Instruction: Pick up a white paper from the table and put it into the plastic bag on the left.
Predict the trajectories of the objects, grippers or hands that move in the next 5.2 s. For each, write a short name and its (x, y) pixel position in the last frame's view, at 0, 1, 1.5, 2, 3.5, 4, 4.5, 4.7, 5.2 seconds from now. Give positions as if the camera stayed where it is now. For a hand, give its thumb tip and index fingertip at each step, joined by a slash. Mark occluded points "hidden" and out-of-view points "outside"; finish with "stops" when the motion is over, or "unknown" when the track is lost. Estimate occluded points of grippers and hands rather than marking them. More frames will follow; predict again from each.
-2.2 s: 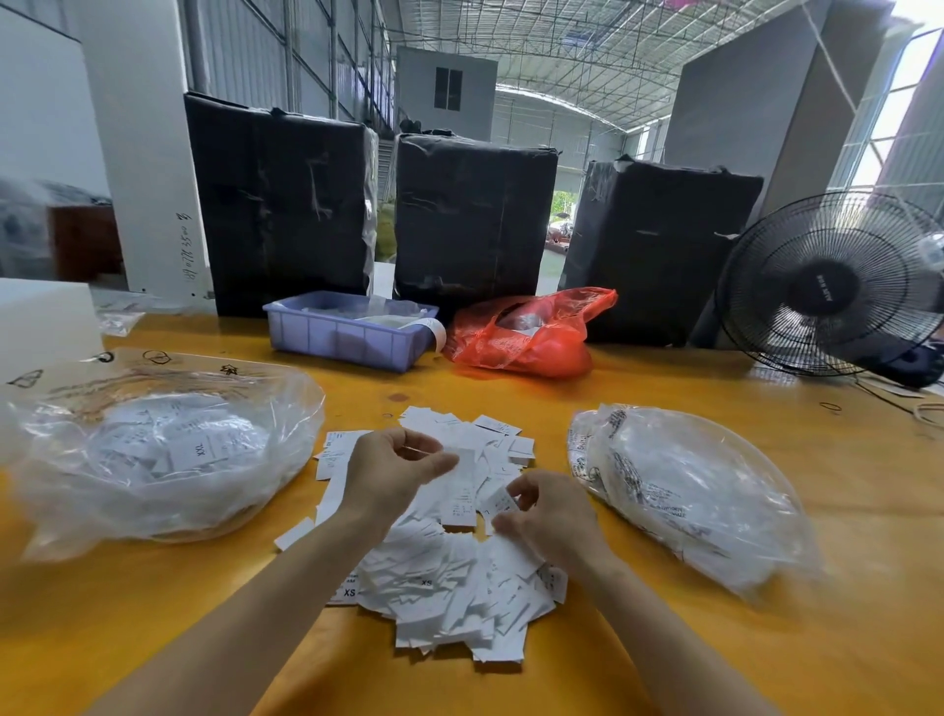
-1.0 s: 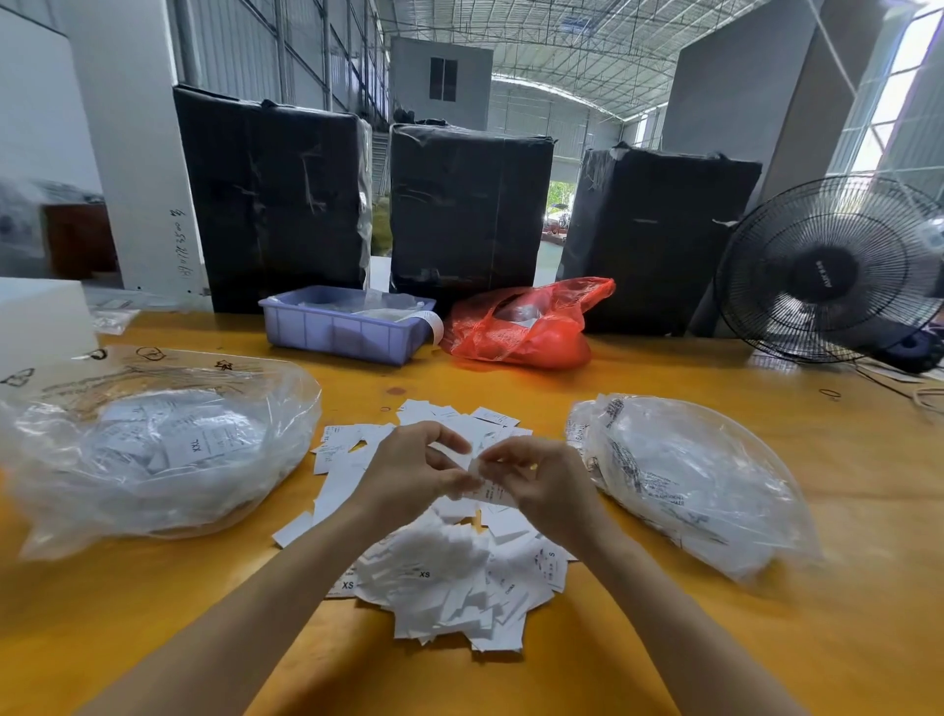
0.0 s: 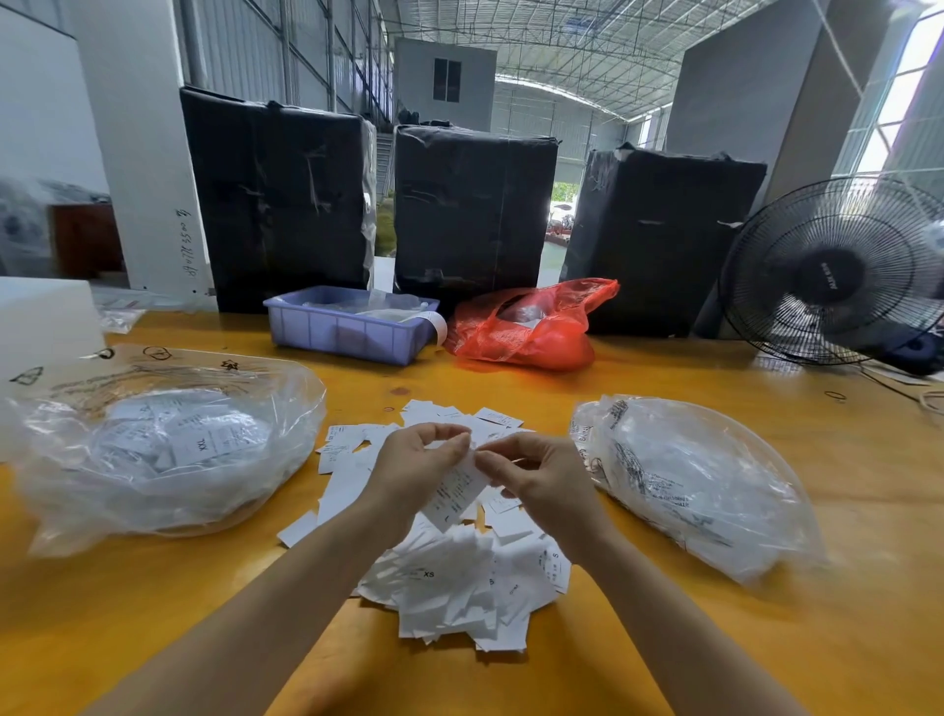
white paper label: (456, 492) (374, 385) (205, 401) hidden hidden hidden hidden hidden hidden
white paper label: hidden hidden hidden hidden (495, 476) (512, 455) (511, 460) (511, 457) (503, 473)
small clear plastic sleeve: (456, 489) (374, 385) (205, 401) hidden hidden hidden hidden hidden hidden
small clear plastic sleeve: hidden hidden hidden hidden (468, 476) (478, 483) (484, 488) (485, 490) (484, 480)
left hand: (468, 434)/(474, 431) (359, 385)/(368, 401) unknown
right hand: (475, 456)/(473, 458) (690, 412)/(682, 405) unknown

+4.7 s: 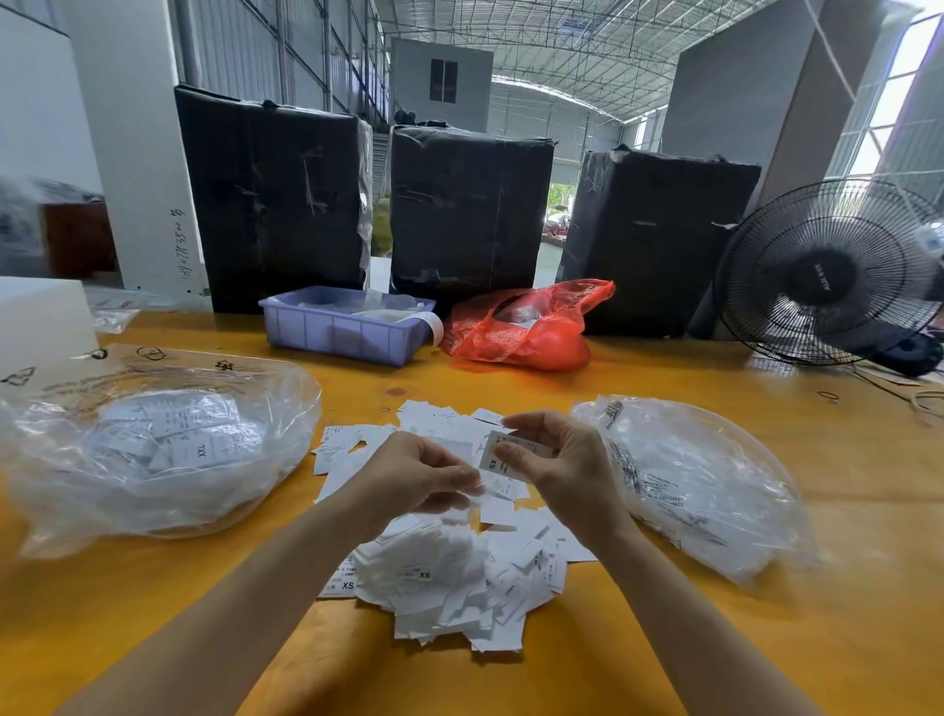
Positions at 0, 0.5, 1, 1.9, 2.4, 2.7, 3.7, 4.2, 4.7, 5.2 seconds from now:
white paper label: (507, 458) (499, 473) (491, 473) (454, 473) (487, 474) (488, 470) hidden hidden hidden hidden
small clear plastic sleeve: (481, 490) (480, 481) (485, 476) (454, 473) (487, 474) (488, 470) hidden hidden hidden hidden
small clear plastic sleeve: hidden hidden hidden hidden hidden hidden hidden (518, 443) (475, 458) (456, 457)
left hand: (477, 473)/(478, 479) (478, 463)/(480, 474) (481, 453)/(484, 467) (465, 427)/(475, 437) (489, 470)/(484, 485) (478, 481)/(475, 484) unknown
right hand: (491, 447)/(501, 419) (488, 468)/(479, 441) (495, 452)/(510, 413) (467, 464)/(470, 447) (499, 454)/(500, 458) (499, 455)/(509, 448) unknown

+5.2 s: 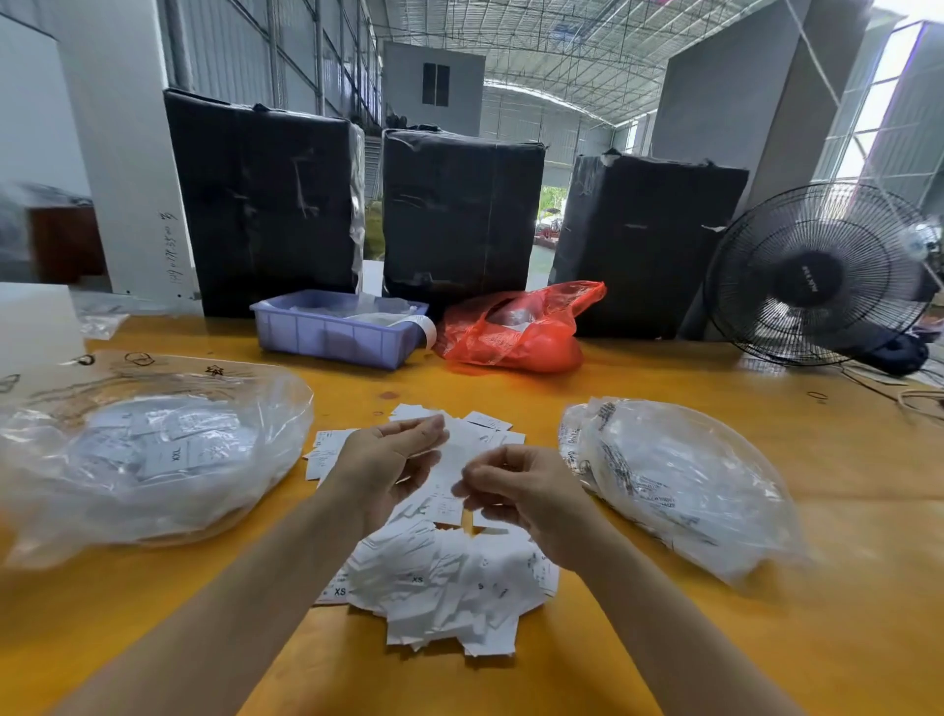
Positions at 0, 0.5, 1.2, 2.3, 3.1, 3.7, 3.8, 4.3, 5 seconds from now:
white paper label: hidden hidden hidden (489, 442) (497, 438) (495, 458) (495, 458) (497, 456) (491, 468)
small clear plastic sleeve: (448, 461) (437, 466) (453, 475) (437, 451) (465, 488) stops
left hand: (444, 422)/(444, 426) (431, 456)/(426, 460) (440, 469)/(449, 462) (441, 441)/(428, 437) (466, 486)/(459, 483) (461, 494)/(456, 491) (460, 483)/(460, 487) (463, 485)/(467, 498) (464, 483)/(464, 496)
right hand: (463, 471)/(463, 473) (480, 506)/(491, 501) (532, 445)/(523, 430) (491, 457)/(510, 425) (486, 448)/(492, 437) (484, 470)/(494, 446) (484, 472)/(494, 445) (486, 474)/(494, 447) (480, 484)/(488, 460)

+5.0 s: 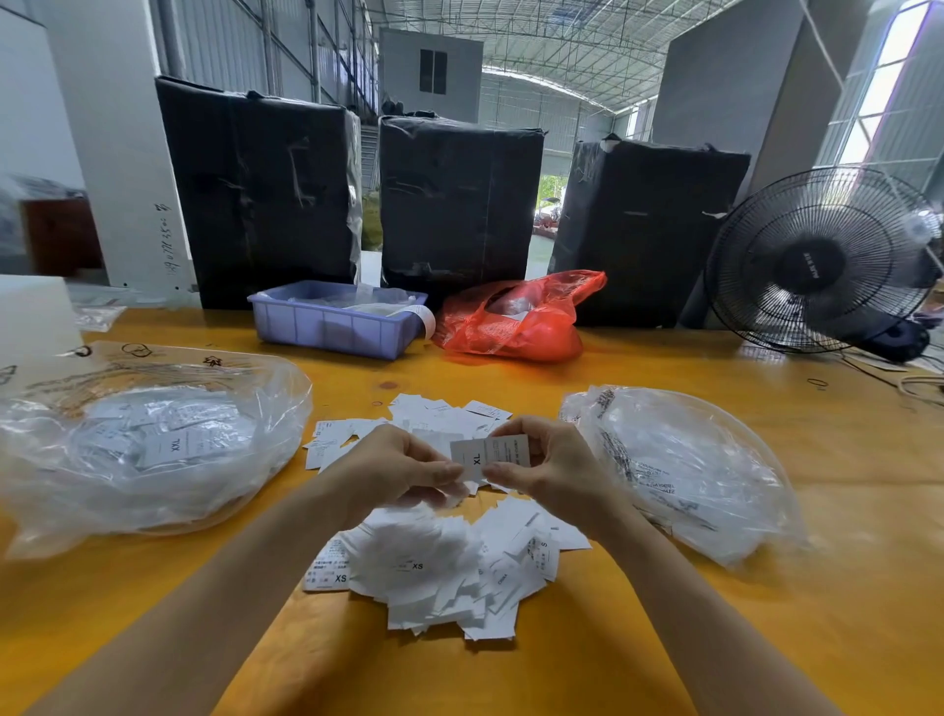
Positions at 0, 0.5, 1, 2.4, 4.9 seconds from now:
white paper label: (490, 456) (494, 452) (497, 444) (473, 478) hidden
left hand: (464, 471)/(463, 483) (460, 454)/(462, 469) (459, 458)/(463, 474) (473, 453)/(472, 480) (251, 381)/(222, 362)
right hand: (479, 472)/(487, 448) (482, 466)/(492, 447) (488, 455)/(493, 440) (489, 472)/(469, 450) (680, 434)/(698, 439)

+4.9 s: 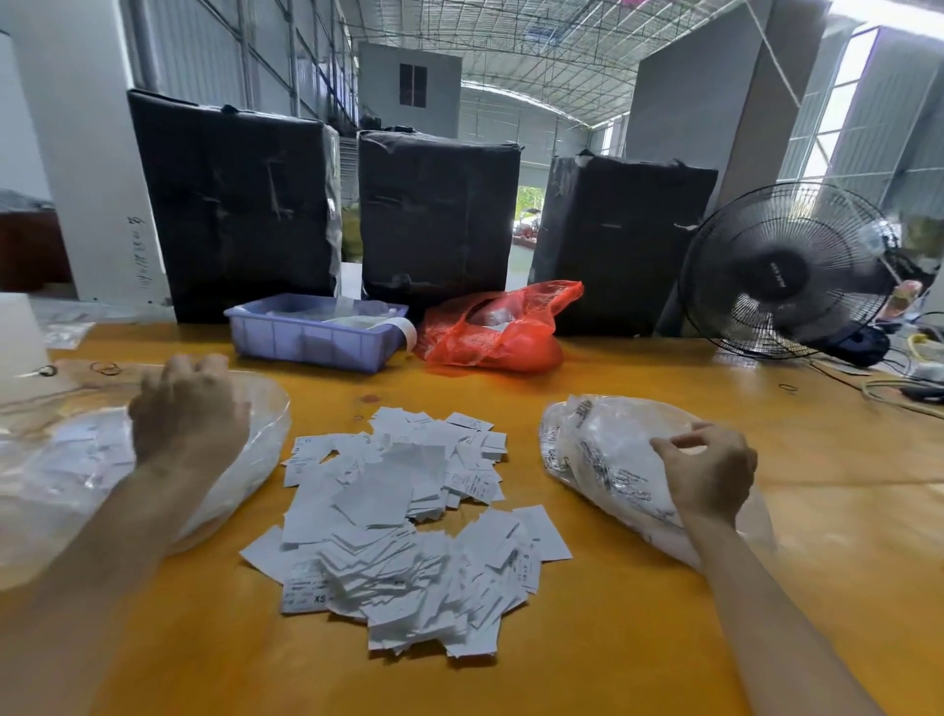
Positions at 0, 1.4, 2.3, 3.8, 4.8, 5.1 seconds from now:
white paper label: hidden hidden (410, 483) (440, 440) (433, 470) (422, 473)
small clear plastic sleeve: hidden (436, 446) (374, 444) (426, 477) stops
left hand: (227, 398)/(197, 379) (435, 435)/(437, 440) (378, 432)/(366, 432) (425, 477)/(421, 466) (419, 460)/(424, 464) (413, 455)/(419, 462)
right hand: (658, 442)/(675, 446) (449, 459)/(447, 461) (424, 461)/(416, 467) (444, 445)/(439, 440) (438, 468)/(425, 470) (440, 462)/(431, 441)

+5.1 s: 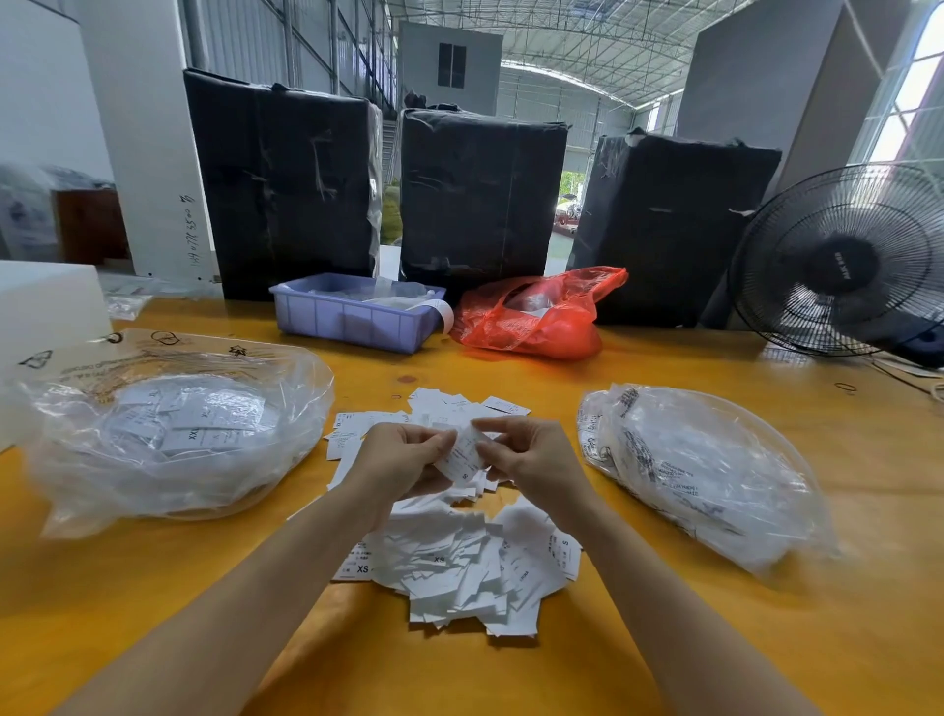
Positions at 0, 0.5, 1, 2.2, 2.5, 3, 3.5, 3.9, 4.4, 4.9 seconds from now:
white paper label: (462, 453) (445, 463) (459, 449) hidden hidden hidden hidden hidden hidden hidden
white paper label: hidden hidden hidden hidden hidden hidden hidden hidden (536, 512) (520, 473)
small clear plastic sleeve: hidden hidden hidden hidden (522, 412) (491, 459) (504, 457) (502, 481) (487, 459) (475, 444)
left hand: (454, 435)/(459, 443) (447, 421)/(449, 430) (457, 415)/(456, 440) (255, 381)/(209, 339) (459, 373)/(451, 390) (488, 454)/(488, 456) (497, 461)/(473, 436) (504, 482)/(498, 471) (487, 455)/(471, 452) (472, 431)/(475, 447)
right hand: (480, 444)/(472, 422) (459, 443)/(463, 427) (487, 432)/(487, 431) (724, 427)/(722, 431) (521, 427)/(533, 421) (497, 450)/(489, 452) (512, 449)/(522, 432) (522, 441)/(514, 420) (534, 523)/(501, 505) (542, 468)/(530, 480)

